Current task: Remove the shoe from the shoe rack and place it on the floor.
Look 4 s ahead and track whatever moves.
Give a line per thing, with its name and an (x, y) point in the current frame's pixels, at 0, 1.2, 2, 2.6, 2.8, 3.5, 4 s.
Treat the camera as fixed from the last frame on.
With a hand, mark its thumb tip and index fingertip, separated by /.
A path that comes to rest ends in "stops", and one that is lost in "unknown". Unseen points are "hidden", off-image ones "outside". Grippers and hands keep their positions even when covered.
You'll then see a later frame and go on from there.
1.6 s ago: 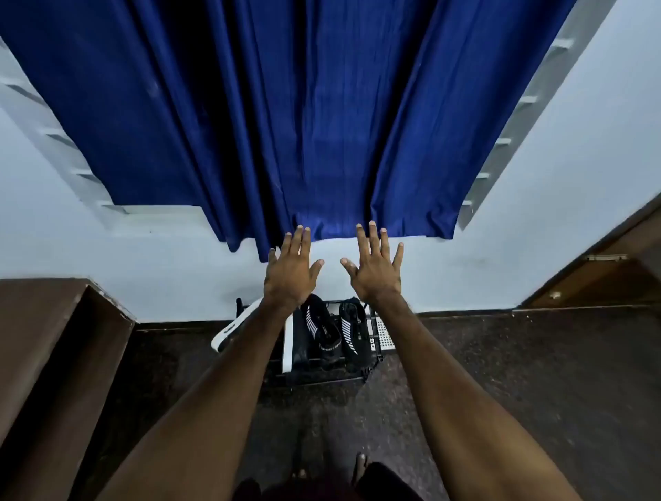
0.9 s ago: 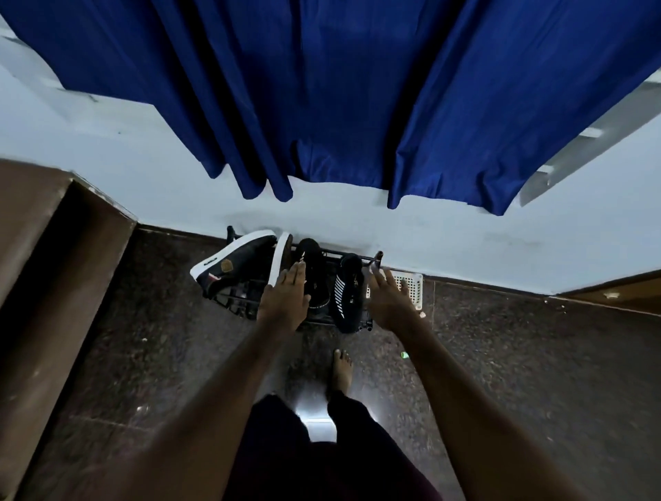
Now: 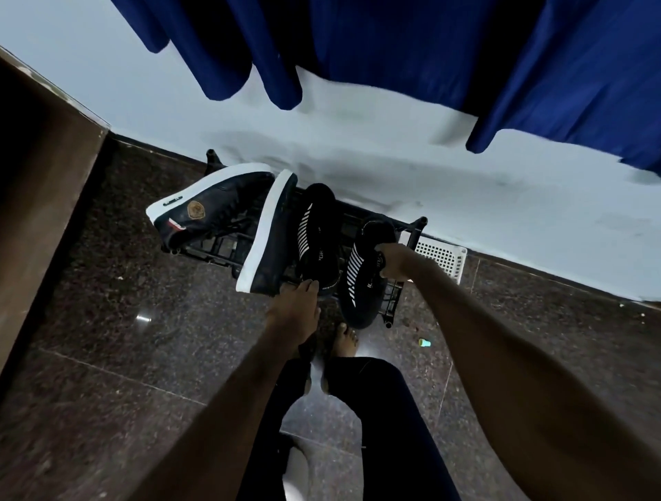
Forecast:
black shoe with white stripes: (364, 274) (396, 259) (372, 251) (323, 323) (282, 358) (32, 404) (82, 343)
black shoe with white stripes: (317, 238) (317, 235) (317, 233) (287, 297) (243, 331) outside (8, 365)
left hand: (317, 308)/(312, 279) (316, 295)/(322, 283) (320, 286)/(328, 278) (270, 328)/(280, 317) (208, 414)/(223, 368) outside (24, 411)/(40, 398)
right hand: (385, 272)/(380, 248) (404, 263)/(403, 266) (357, 301)/(359, 298) (313, 389)/(332, 347) (267, 434)/(281, 378) outside/(28, 455) (84, 399)/(81, 380)

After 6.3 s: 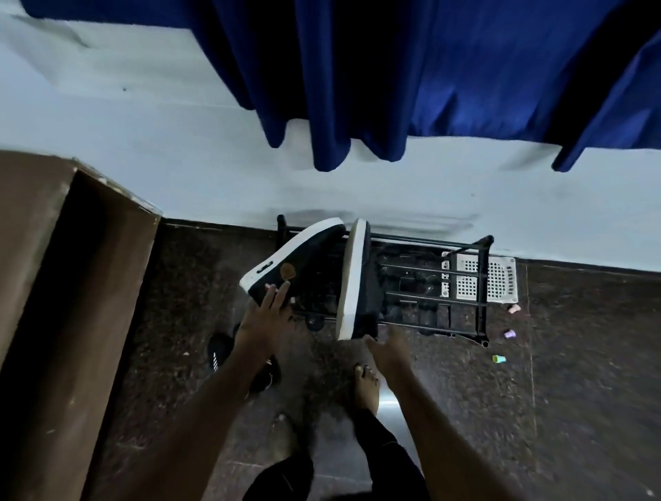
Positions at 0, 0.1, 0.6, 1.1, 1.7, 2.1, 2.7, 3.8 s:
black sneaker with white sole: (360, 281) (360, 281) (385, 270) (399, 293) (383, 293) (379, 293) (313, 354) (310, 393)
black sneaker with white sole: (292, 261) (292, 261) (294, 256) (295, 257) (306, 262) (304, 264) (255, 363) (280, 400)
left hand: (277, 321)/(281, 314) (276, 316)/(282, 308) (261, 306)/(285, 286) (270, 291)/(280, 285) (288, 321)/(294, 306) (303, 302)/(299, 301) (228, 396)/(224, 382) (287, 428)/(285, 419)
right hand: (365, 340)/(375, 337) (362, 331)/(372, 329) (369, 313)/(379, 312) (367, 346)/(380, 325) (344, 339)/(360, 322) (354, 342)/(357, 320) (313, 392)/(311, 371) (300, 423)/(304, 415)

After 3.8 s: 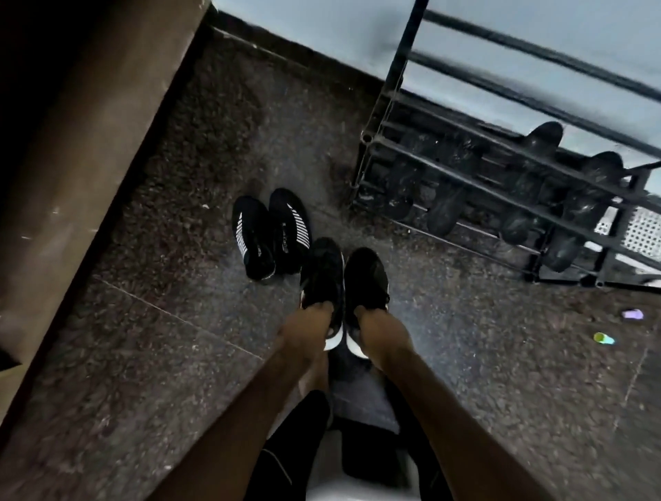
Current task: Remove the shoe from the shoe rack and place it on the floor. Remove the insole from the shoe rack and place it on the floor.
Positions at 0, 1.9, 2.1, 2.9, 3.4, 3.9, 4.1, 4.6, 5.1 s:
black sneaker with white sole: (366, 294) (369, 278) stops
black sneaker with white sole: (322, 289) (338, 274) stops
black insole: (407, 174) (407, 174) (407, 174) (407, 174) (407, 174) (407, 174) (407, 172) (404, 161) (402, 159)
left hand: (329, 326)/(326, 314) (369, 225)/(362, 223) (389, 227)/(386, 230) (440, 256)/(438, 259) (464, 273)/(461, 272) (443, 228)/(440, 221) (429, 205)/(414, 192) (377, 195)/(368, 195) (369, 206)/(368, 206)
right hand: (352, 324)/(357, 317) (397, 243)/(398, 246) (414, 239)/(418, 248) (461, 288)/(465, 296) (476, 294)/(475, 305) (432, 250)/(427, 267) (417, 234)/(409, 250) (411, 216)/(401, 220) (402, 216)/(400, 218)

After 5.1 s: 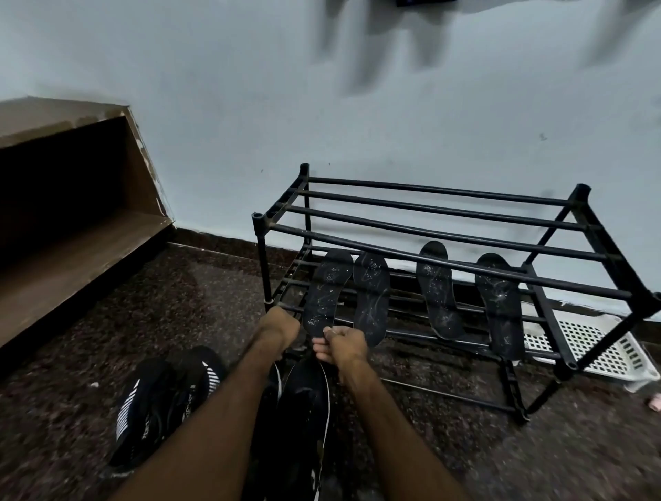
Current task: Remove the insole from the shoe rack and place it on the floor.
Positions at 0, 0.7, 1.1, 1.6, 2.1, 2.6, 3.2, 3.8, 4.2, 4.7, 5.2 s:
black insole: (325, 293) (350, 430) (386, 455) (395, 470) (402, 482) (414, 482) stops
black insole: (371, 297) (371, 297) (371, 297) (371, 297) (371, 297) (371, 297) (379, 336) (476, 490) (465, 482) (460, 484) outside
left hand: (289, 324)/(290, 329) (329, 417)/(344, 436) (370, 442)/(380, 452) (379, 478)/(381, 476) (363, 442)/(374, 439) (346, 326)/(354, 324) (361, 316)/(365, 322) (447, 456)/(448, 462) (444, 461)/(444, 476) (367, 453)/(367, 461) (382, 374)/(388, 380)
right hand: (327, 328)/(324, 332) outside outside outside (420, 485)/outside (392, 337)/(390, 354) (407, 382)/(407, 391) outside outside outside (468, 409)/(468, 432)

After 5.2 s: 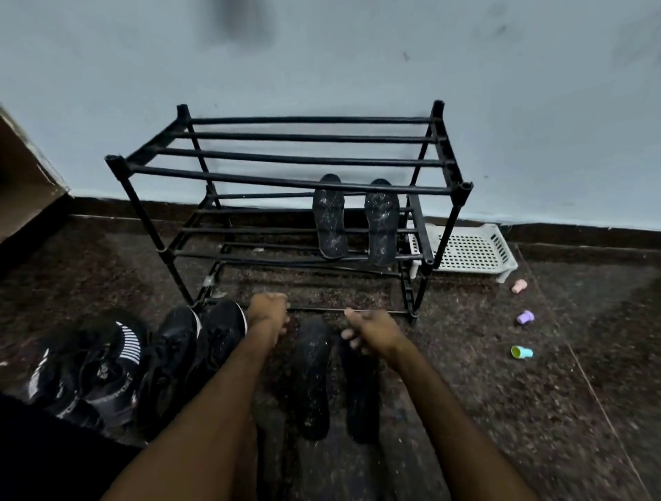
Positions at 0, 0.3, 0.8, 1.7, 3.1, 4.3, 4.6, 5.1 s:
black insole: (330, 216) (330, 216) (325, 232) (406, 374) (409, 394) stops
black insole: (382, 222) (382, 222) (382, 222) (382, 222) (382, 222) (436, 377) (459, 389) (451, 389)
left hand: (282, 299)/(288, 303) (297, 258)/(304, 260) (300, 272)/(314, 276) (379, 361)/(384, 358) (347, 272)/(356, 272) (415, 363)/(421, 363) (444, 374)/(451, 373) (445, 386)/(451, 390)
right hand: (347, 311)/(347, 328) (336, 249)/(328, 269) (334, 267)/(328, 275) (433, 448)/(430, 463) (392, 260)/(387, 274) (482, 458)/(488, 477) (491, 459)/(495, 477) (479, 456)/(484, 471)

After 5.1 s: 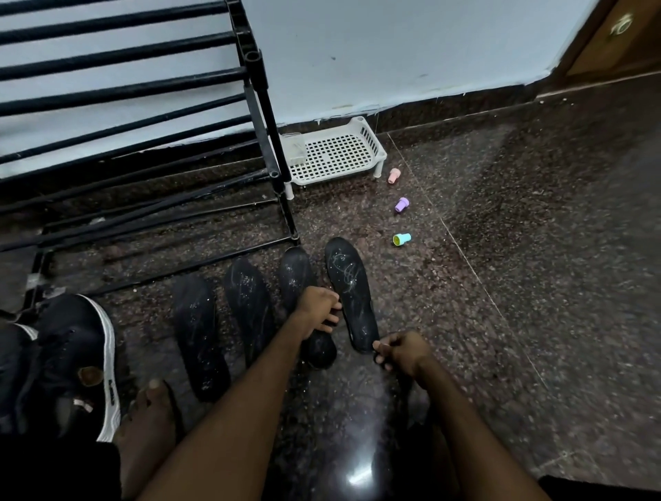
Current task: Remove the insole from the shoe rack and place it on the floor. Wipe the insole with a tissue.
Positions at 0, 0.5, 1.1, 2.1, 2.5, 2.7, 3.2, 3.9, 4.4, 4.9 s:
white perforated plastic basket: (332, 155) (332, 155) (332, 155) (340, 167) (346, 166) (347, 166) (347, 165) (349, 166) (348, 165) (332, 158)
small white tissue: (295, 151) (295, 151) (295, 151) (295, 151) (298, 153) (297, 153) (299, 138) (299, 153) (299, 146) (345, 157)
left hand: (334, 297)/(340, 299) (326, 216)/(326, 211) (324, 198)/(308, 176) (329, 210)/(320, 182) (335, 212)/(324, 191) (335, 212)/(324, 190) (330, 206)/(321, 183) (338, 210)/(323, 187) (336, 211)/(321, 185) (330, 203)/(315, 176)
right hand: (376, 345)/(380, 356) (363, 250)/(371, 258) (323, 189)/(324, 181) (319, 151)/(318, 154) (304, 155)/(312, 146) (307, 154)/(308, 148) (311, 129)/(310, 126) (304, 161)/(306, 149) (304, 142)/(307, 138) (353, 165)/(360, 159)

